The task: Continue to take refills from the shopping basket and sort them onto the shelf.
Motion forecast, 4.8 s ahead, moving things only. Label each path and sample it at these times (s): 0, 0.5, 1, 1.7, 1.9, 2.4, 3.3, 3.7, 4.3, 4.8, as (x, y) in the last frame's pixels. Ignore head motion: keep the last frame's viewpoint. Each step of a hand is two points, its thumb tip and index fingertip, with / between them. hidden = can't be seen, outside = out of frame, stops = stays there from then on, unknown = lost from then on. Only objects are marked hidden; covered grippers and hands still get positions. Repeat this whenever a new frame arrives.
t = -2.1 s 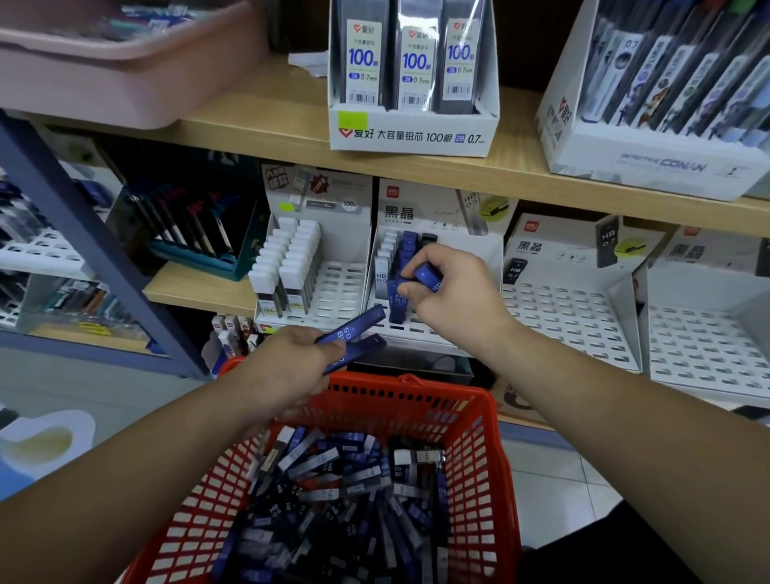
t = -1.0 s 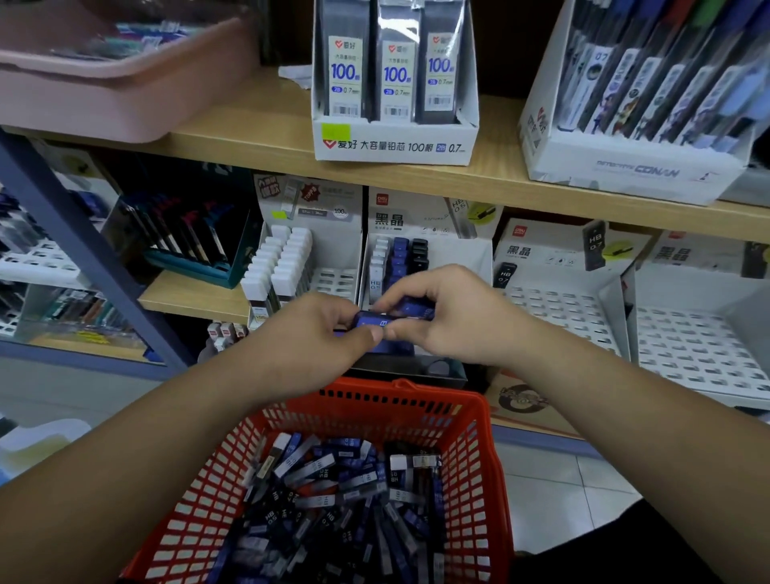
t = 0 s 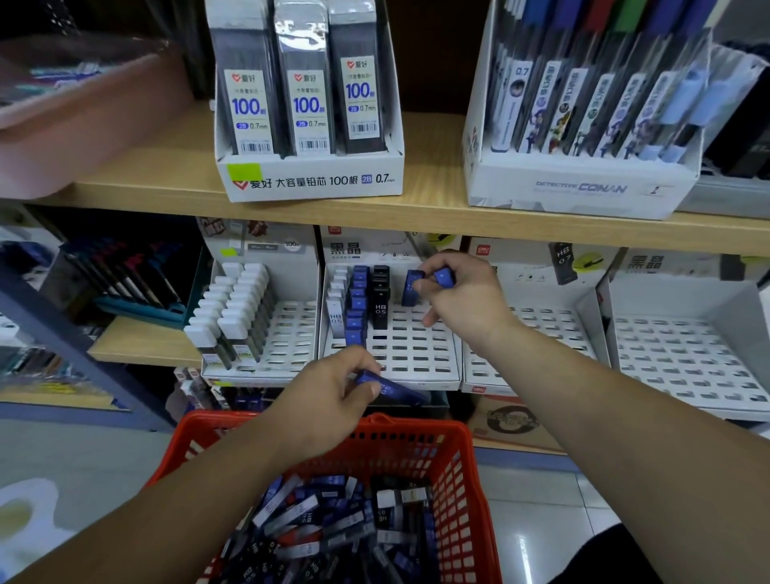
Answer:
blue lead refill case: (443, 278) (432, 279) (428, 275) (441, 314) (464, 321) (453, 323) (420, 314) (398, 301) stops
blue lead refill case: (391, 388) (377, 377) (362, 328) (384, 299) (398, 293) (405, 296) hidden hidden hidden hidden
left hand: (377, 380)/(383, 375) (361, 373)/(363, 370) (351, 312)/(346, 297) (367, 285)/(364, 274) (383, 283)/(388, 273) (395, 288)/(405, 279) (420, 281)/(423, 267) (396, 290)/(399, 282) (393, 299)/(400, 286) (331, 510)/(329, 488)
right hand: (423, 284)/(421, 280) (413, 282)/(409, 278) (411, 278)/(409, 281) (431, 309)/(415, 291) (448, 304)/(433, 306) (470, 344)/(468, 327) (436, 331)/(439, 319) (451, 332)/(475, 326) (450, 331)/(470, 347) (365, 539)/(404, 543)

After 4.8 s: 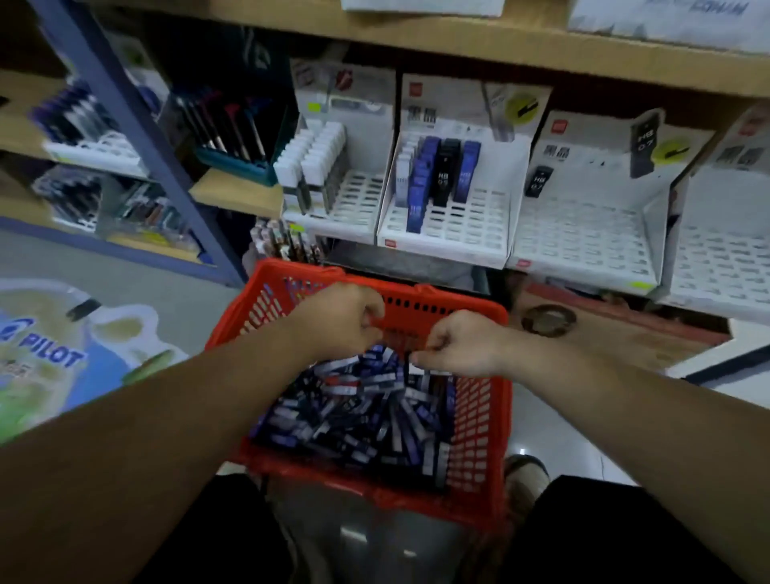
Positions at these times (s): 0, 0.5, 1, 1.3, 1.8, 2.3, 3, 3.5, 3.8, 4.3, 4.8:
blue lead refill case: hidden hidden hidden hidden (399, 383) (397, 392) (381, 339) (389, 216) (407, 217) (436, 224) (485, 160)
blue 0.7 lead refill case: hidden hidden hidden hidden hidden (426, 450) (412, 415) (473, 306) (503, 288) hidden hidden
left hand: (380, 331)/(380, 318) (335, 413)/(339, 393) (331, 424)/(325, 411) (332, 425)/(329, 415) (357, 444)/(361, 375) (347, 431)/(336, 403) (361, 321)/(345, 328) (377, 188)/(357, 184) (396, 189)/(387, 185) (430, 194)/(422, 188) (427, 202)/(428, 191)
right hand: (405, 355)/(436, 365) (381, 401)/(416, 379) (393, 404)/(406, 368) (405, 396)/(403, 376) (420, 364)/(420, 372) (409, 371)/(417, 393) (391, 315)/(388, 350) (387, 187)/(406, 230) (426, 211)/(436, 216) (433, 209)/(429, 180) (502, 149)/(500, 139)

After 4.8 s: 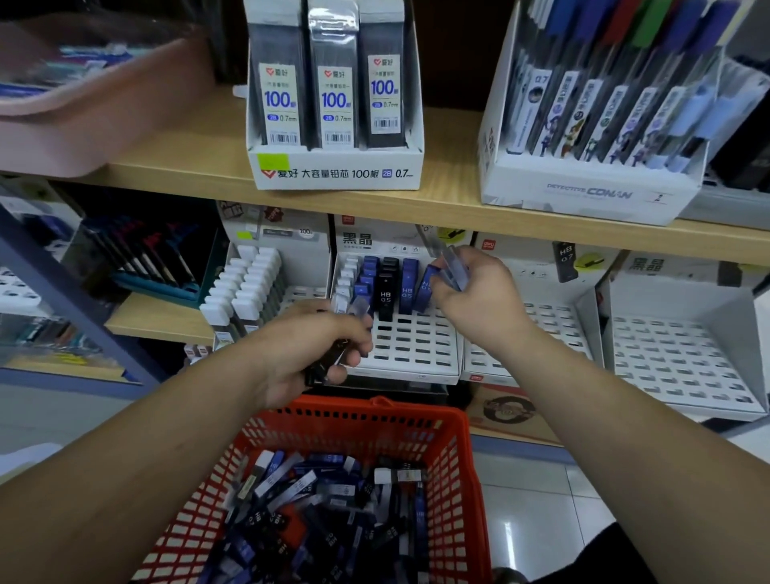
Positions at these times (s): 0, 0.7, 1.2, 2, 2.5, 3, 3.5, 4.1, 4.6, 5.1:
blue lead refill case: (425, 289) (407, 299) hidden hidden hidden hidden hidden hidden hidden hidden
white translucent lead refill case: (359, 308) (352, 304) (365, 315) (348, 299) (269, 362) (263, 345) (448, 367) (688, 304) (651, 309) (628, 302)
black HB 0.7 refill case: (330, 359) (331, 339) (343, 319) (281, 300) (191, 318) (218, 336) (411, 360) (622, 353) (623, 357) (597, 352)
white translucent lead refill case: hidden (323, 320) (326, 312) hidden hidden (209, 326) (394, 346) (601, 346) (602, 351) (578, 340)
black HB 0.7 refill case: hidden hidden (303, 348) (262, 299) (172, 329) hidden hidden hidden hidden (555, 385)
blue 0.7 lead refill case: hidden hidden (464, 362) (459, 372) (369, 401) (351, 396) (562, 417) hidden hidden hidden
left hand: (370, 342)/(371, 326) (358, 312)/(357, 319) (361, 320)/(366, 312) (323, 297)/(309, 294) (238, 326)/(235, 321) (257, 356)/(252, 343) (435, 369)/(434, 364) (625, 362)/(632, 363) (631, 371)/(636, 351) (589, 360)/(587, 349)
right hand: (440, 276)/(436, 271) (418, 290)/(416, 282) (378, 291)/(382, 292) (389, 303)/(396, 296) (250, 337)/(247, 313) (273, 313)/(279, 298) (466, 331)/(473, 320) (710, 294)/(714, 286) (660, 302)/(667, 292) (642, 294)/(639, 283)

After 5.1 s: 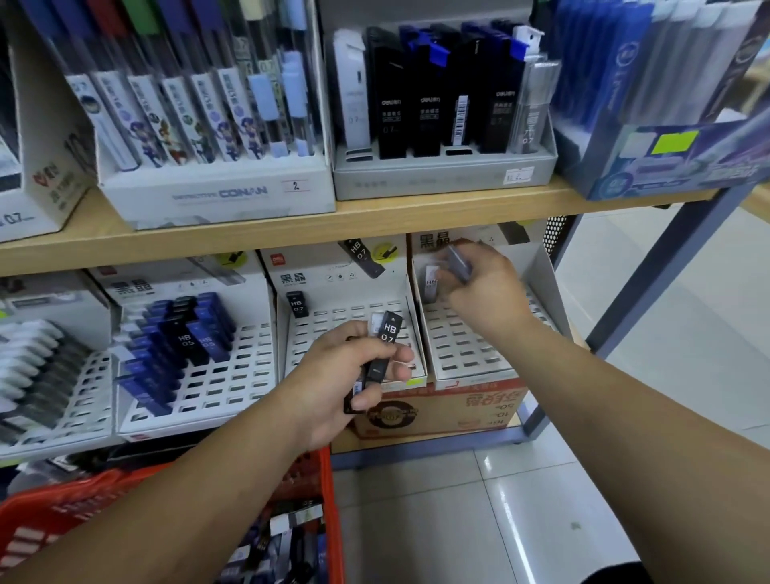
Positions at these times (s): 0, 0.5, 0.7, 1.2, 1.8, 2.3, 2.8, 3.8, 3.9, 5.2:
black HB 0.7 refill case: (383, 346) (309, 333) (306, 319) (284, 311) (285, 310) (285, 310) (285, 310) (285, 310) (285, 310) hidden
white translucent lead refill case: (371, 337) (285, 346) (251, 368) (252, 341) (251, 326) (287, 323) (318, 299) hidden hidden hidden
black HB 0.7 refill case: (354, 391) (248, 362) (229, 362) (189, 362) (185, 392) hidden hidden (232, 349) (237, 346) (276, 316)
blue 0.7 lead refill case: hidden (405, 388) (389, 383) (365, 377) (338, 369) (360, 363) hidden hidden hidden hidden
left hand: (385, 355)/(383, 344) (310, 344)/(310, 346) (257, 368)/(266, 364) (240, 364)/(237, 357) (230, 335)/(244, 334) (256, 322)/(276, 348) (298, 373)/(296, 373) (251, 352)/(260, 333) (254, 356)/(263, 327) (307, 379)/(298, 355)
right hand: (440, 272)/(437, 262) (311, 309)/(326, 301) (323, 296)/(329, 290) (306, 305)/(299, 297) (265, 313)/(264, 304) (293, 303)/(305, 299) (321, 286)/(319, 281) (314, 302)/(309, 300) (317, 304)/(309, 298) (299, 301)/(288, 295)

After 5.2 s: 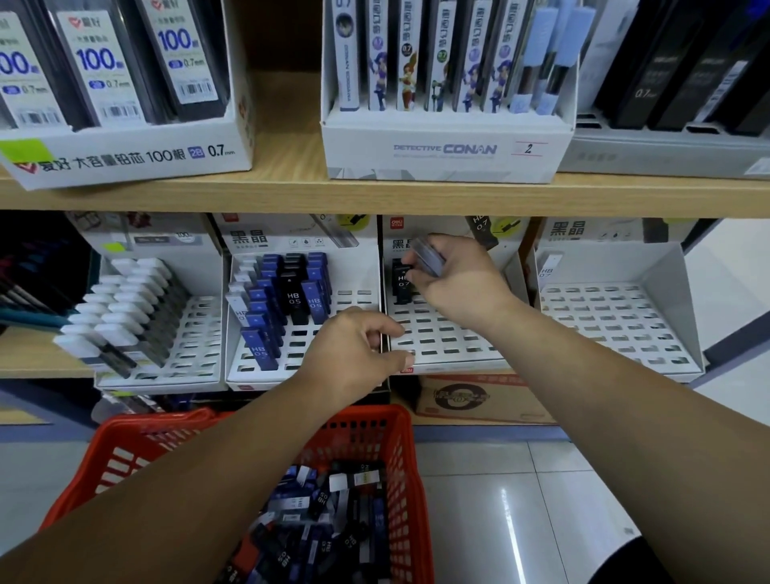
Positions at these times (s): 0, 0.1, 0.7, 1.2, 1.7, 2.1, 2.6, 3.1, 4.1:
blue 0.7 lead refill case: hidden hidden (439, 347) (406, 319) (411, 312) (455, 274) (443, 277) (437, 272) (437, 272)
white translucent lead refill case: hidden hidden hidden hidden hidden hidden hidden (467, 305) (408, 292)
left hand: (415, 354)/(406, 328) (415, 353)/(406, 329) (426, 345)/(424, 322) (400, 344)/(410, 327) (400, 315)/(411, 323) (415, 350)/(420, 342) (421, 364)/(419, 345) (426, 331)/(420, 328) (392, 288)/(393, 283)
right hand: (411, 273)/(406, 266) (408, 273)/(402, 266) (418, 232)/(423, 243) (420, 271)/(421, 271) (419, 287)/(425, 280) (468, 263)/(468, 257) (454, 270)/(444, 257) (448, 239)/(448, 252) (469, 268)/(443, 293)

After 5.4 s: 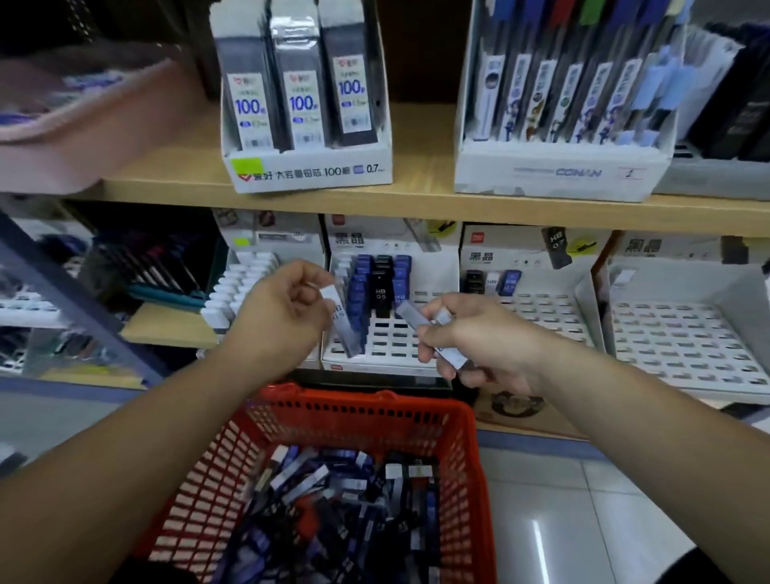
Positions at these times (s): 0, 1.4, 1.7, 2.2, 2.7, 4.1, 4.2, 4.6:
white translucent lead refill case: (432, 335) (378, 311) (375, 310) (398, 319) (412, 318) (459, 334) (458, 332) (464, 325)
white translucent lead refill case: (443, 319) (443, 296) (433, 295) (461, 321) (479, 365) (519, 277) (513, 273) (496, 284)
left hand: (330, 300)/(335, 289) (338, 288)/(345, 280) (376, 324)/(366, 308) (413, 316)/(403, 314) (443, 312)/(439, 317) (470, 313)/(442, 345) (468, 315)/(449, 344) (461, 309)/(451, 292)
right hand: (420, 329)/(418, 323) (408, 301)/(405, 287) (393, 298)/(396, 283) (430, 294)/(410, 290) (434, 358)/(440, 317) (518, 277)/(529, 266) (514, 281)/(522, 266) (511, 289)/(508, 275)

